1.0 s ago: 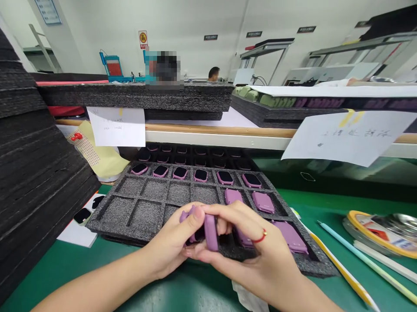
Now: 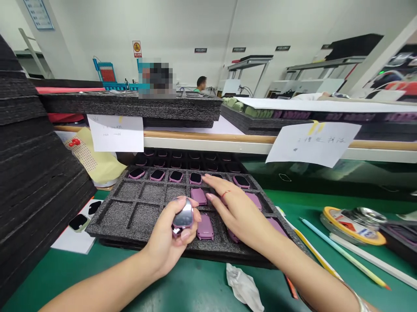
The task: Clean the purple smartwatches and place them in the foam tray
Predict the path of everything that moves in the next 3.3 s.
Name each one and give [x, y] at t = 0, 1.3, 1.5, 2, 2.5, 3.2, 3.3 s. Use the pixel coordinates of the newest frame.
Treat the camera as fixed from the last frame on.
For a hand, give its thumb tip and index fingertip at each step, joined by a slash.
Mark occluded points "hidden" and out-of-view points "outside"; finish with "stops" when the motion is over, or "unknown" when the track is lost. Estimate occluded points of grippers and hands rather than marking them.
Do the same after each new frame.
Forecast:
purple smartwatch: [183, 214] [203, 218] [203, 218] [203, 219] [203, 219] [213, 227] [211, 222]
purple smartwatch: [177, 230] [187, 228] [187, 228] [187, 227] [187, 229] [188, 217] [188, 216]
left hand: [190, 196]/[195, 205] [202, 193]/[218, 209] [203, 195]/[218, 211] [200, 193]/[217, 209] [200, 194]/[216, 212] [206, 200]/[207, 220] [204, 200]/[207, 218]
right hand: [210, 195]/[199, 180] [200, 233]/[204, 194] [202, 233]/[202, 201] [215, 219]/[216, 187] [227, 241]/[219, 223] [201, 240]/[203, 205] [201, 243]/[206, 203]

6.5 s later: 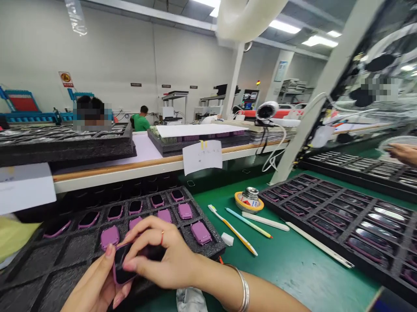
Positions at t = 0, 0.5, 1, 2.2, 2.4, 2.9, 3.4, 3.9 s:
purple smartwatch: [124, 263] [116, 268] [118, 267] [110, 265] [118, 274] [119, 264] [98, 283] hidden
left hand: [123, 239]/[136, 257] [111, 240]/[143, 254] [112, 239]/[147, 257] [108, 241]/[143, 249] [121, 247]/[137, 256] [109, 236]/[117, 256] [48, 235]/[60, 246] [141, 277]/[140, 286]
right hand: [124, 265]/[132, 266] [120, 296]/[119, 242] [122, 293]/[120, 245] [136, 279]/[110, 272] [120, 290]/[114, 252] [125, 278]/[118, 243] [102, 286]/[102, 252] [127, 211]/[129, 204]

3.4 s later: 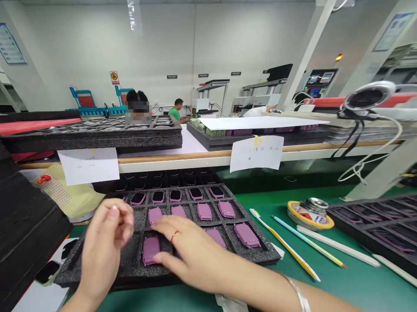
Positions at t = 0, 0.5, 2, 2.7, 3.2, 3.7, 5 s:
purple smartwatch: [151, 250] hidden hidden hidden hidden [147, 240] [147, 240]
stack of four purple smartwatches: hidden [173, 193] [216, 186] [198, 202] [185, 237] [190, 241] [188, 247]
left hand: [124, 204]/[129, 214] [186, 257]/[185, 264] [183, 254]/[184, 262] unknown
right hand: [154, 254]/[152, 227] [166, 196]/[167, 190] [211, 190]/[208, 182] [191, 216]/[189, 190] [170, 262]/[175, 214] [179, 254]/[181, 200] [178, 261]/[180, 203]

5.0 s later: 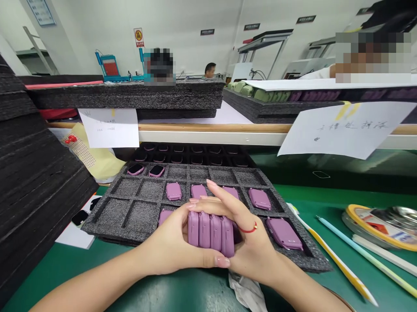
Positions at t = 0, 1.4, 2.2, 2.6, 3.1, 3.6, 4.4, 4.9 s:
left hand: [234, 268]/[221, 214] [229, 258]/[228, 202] [219, 240]/[220, 214] [229, 257]/[224, 216] [234, 273]/[219, 216] [230, 253]/[213, 212] [230, 264]/[212, 207] [231, 263]/[216, 209]
right hand: [196, 243]/[209, 181] [192, 261]/[199, 175] [196, 238]/[216, 171] [193, 247]/[213, 170] [193, 246]/[206, 179] [193, 242]/[201, 205] [191, 249]/[199, 209] [190, 244]/[198, 207]

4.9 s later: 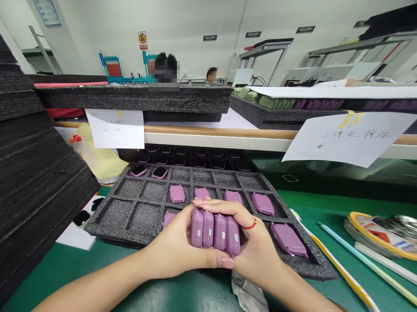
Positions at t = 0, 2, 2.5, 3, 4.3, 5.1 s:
stack of four purple smartwatches: [215, 231] hidden hidden hidden [230, 231] [230, 232]
orange plastic pry stick: hidden [306, 286] outside outside [277, 206] [270, 202]
right hand: [196, 248]/[205, 211] [315, 274]/[317, 278] outside [393, 200]/[397, 209] [237, 205]/[247, 222] [236, 199]/[246, 216]

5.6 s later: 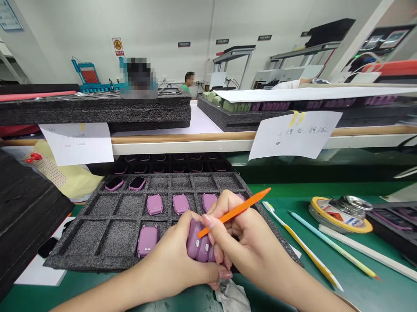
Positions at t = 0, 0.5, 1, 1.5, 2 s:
orange plastic pry stick: [235, 212] [236, 209] [292, 202] [265, 243] [260, 237]
right hand: [203, 210]/[215, 224] [203, 212]/[217, 226] [250, 199]/[259, 214] [226, 244]/[231, 259] [223, 245]/[236, 260]

